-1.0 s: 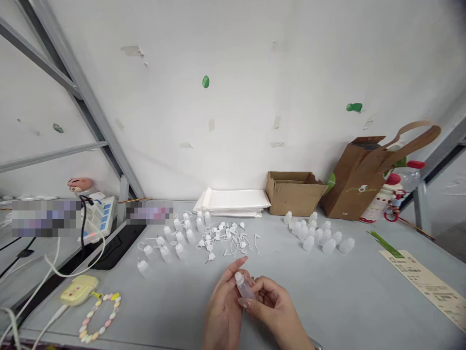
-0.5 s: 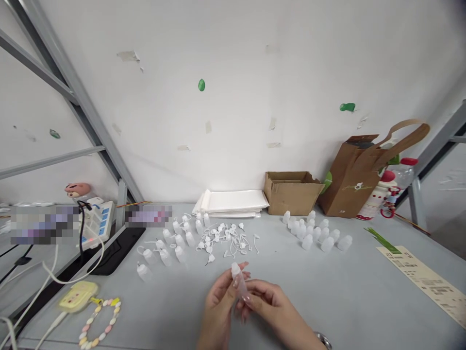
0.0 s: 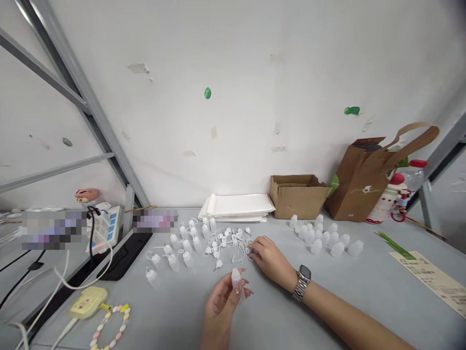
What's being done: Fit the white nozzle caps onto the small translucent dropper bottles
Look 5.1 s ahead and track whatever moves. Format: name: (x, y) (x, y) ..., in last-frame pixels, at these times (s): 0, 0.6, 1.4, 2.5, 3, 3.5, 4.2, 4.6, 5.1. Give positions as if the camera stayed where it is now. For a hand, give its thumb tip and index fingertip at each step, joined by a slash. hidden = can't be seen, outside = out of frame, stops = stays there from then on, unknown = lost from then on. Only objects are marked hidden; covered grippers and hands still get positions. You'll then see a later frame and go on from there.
white nozzle cap: (248, 251) (257, 240) (252, 269) (252, 271) (251, 276) stops
left hand: (241, 279)/(240, 271) (247, 288)/(243, 275) (243, 284)/(239, 276) (245, 285)/(243, 273) (242, 286)/(246, 276) (241, 288)/(244, 280) (241, 285)/(231, 261) (240, 285)/(233, 262) (245, 285)/(237, 261)
right hand: (252, 254)/(247, 251) (258, 241)/(256, 242) (251, 271)/(251, 269) (251, 272)/(249, 273) (253, 278)/(250, 279) (251, 275)/(249, 272) (250, 268)/(259, 282) (251, 275)/(254, 282) (246, 275)/(252, 274)

